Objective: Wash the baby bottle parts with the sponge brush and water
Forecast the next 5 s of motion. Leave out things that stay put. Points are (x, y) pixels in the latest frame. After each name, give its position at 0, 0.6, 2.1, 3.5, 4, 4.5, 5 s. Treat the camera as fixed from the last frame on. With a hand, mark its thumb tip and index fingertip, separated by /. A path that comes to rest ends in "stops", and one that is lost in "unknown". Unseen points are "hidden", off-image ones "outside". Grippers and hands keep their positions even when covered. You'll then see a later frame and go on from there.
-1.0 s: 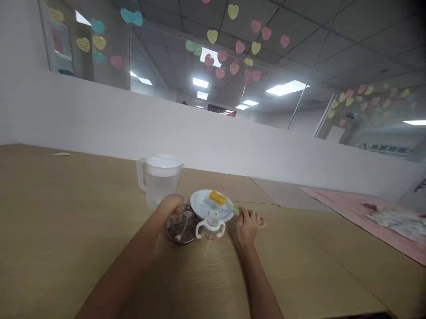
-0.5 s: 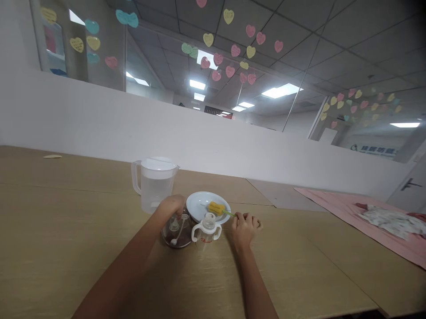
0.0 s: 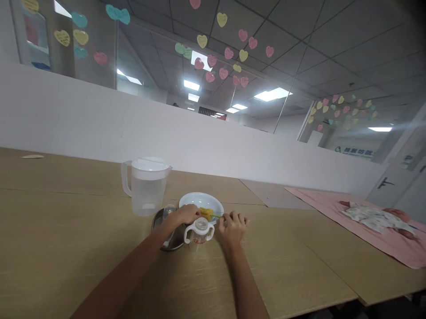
yellow sponge brush with green handle: (212, 215) (220, 198) (221, 204) (219, 200) (222, 199) (223, 208) (211, 211)
clear baby bottle with white handles: (199, 234) (199, 234) (199, 234) (199, 234) (203, 234) (197, 197) (192, 196)
white bottle collar ring: (202, 207) (200, 192) (202, 189) (166, 228) stops
right hand: (225, 216)/(223, 218) (236, 215)/(232, 213) (232, 216)/(227, 221) (233, 214)/(229, 219) (236, 214)/(231, 219) (237, 210)/(232, 220) (226, 213)/(225, 219)

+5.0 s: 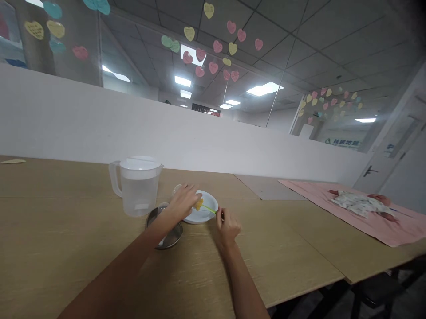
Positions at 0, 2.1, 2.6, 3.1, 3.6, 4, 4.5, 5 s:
clear baby bottle with white handles: (185, 194) (206, 240) stops
clear bottle straw with disc and white weight: (165, 233) (165, 233) (165, 233) (165, 233) (165, 231) (161, 223) (191, 189) (193, 194)
left hand: (190, 203)/(199, 201) (170, 216)/(168, 213) unknown
right hand: (220, 208)/(219, 215) (216, 213)/(214, 222) (218, 211)/(219, 214) (217, 212)/(215, 214) stops

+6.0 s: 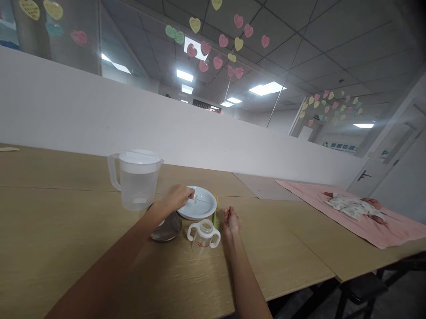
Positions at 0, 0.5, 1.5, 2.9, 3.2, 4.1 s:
clear bottle straw with disc and white weight: (194, 198) (195, 199) (201, 197) (211, 199) stops
left hand: (185, 198)/(190, 200) (187, 200)/(191, 202) (194, 198)/(197, 201) (203, 200)/(207, 204) (200, 202)/(205, 204) (205, 199)/(208, 202)
right hand: (230, 206)/(230, 210) (226, 203)/(225, 205) (224, 202)/(221, 202) (219, 201)/(215, 198) (235, 199)/(214, 200) (221, 202)/(218, 200)

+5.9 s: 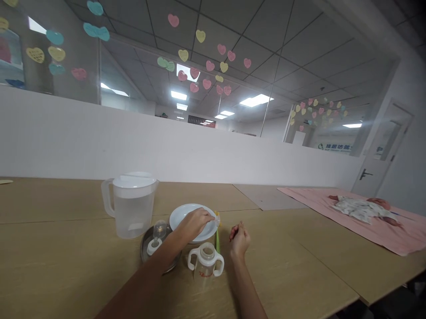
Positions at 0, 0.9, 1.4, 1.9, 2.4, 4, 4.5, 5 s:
clear baby bottle with white handles: (206, 261) (206, 261) (206, 261) (206, 261) (206, 261) (202, 252) stops
clear bottle straw with disc and white weight: (214, 220) (193, 223) (193, 224) (196, 200) (217, 223) (207, 240) (203, 242) (203, 242)
thin wire straw brush: hidden hidden (210, 223) (209, 227) hidden hidden (199, 226) (199, 226)
left hand: (205, 221)/(215, 221) (190, 219)/(194, 222) (189, 225)/(194, 226) (199, 200)/(199, 198) (219, 228)/(219, 223) (203, 250)/(210, 243) (167, 245)/(173, 235) (168, 240)/(169, 233)
right hand: (241, 221)/(235, 231) (235, 223)/(228, 234) (228, 223)/(223, 231) (220, 225)/(216, 231) (219, 225)/(216, 231) (216, 227)/(215, 235) (222, 226)/(217, 235) (225, 226)/(219, 235)

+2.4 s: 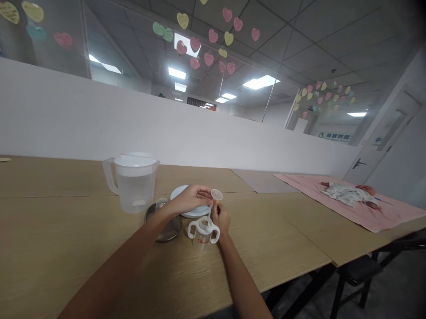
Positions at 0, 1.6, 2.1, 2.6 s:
clear baby bottle with white handles: (204, 232) (199, 225) stops
clear bottle straw with disc and white weight: (214, 201) (204, 216) (200, 217) (200, 217)
left hand: (215, 204)/(216, 200) (201, 222)/(207, 217) (168, 219)/(173, 211) (169, 215)/(169, 209)

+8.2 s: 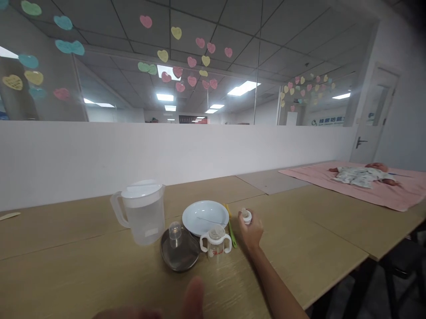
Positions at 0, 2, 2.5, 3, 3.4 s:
white bottle collar ring: (246, 216) (246, 217) (248, 216) (227, 231) (221, 231)
right hand: (241, 213)/(245, 212) (241, 213)/(244, 212) (243, 212)/(246, 210) (229, 231)/(226, 220) (222, 230)/(225, 215)

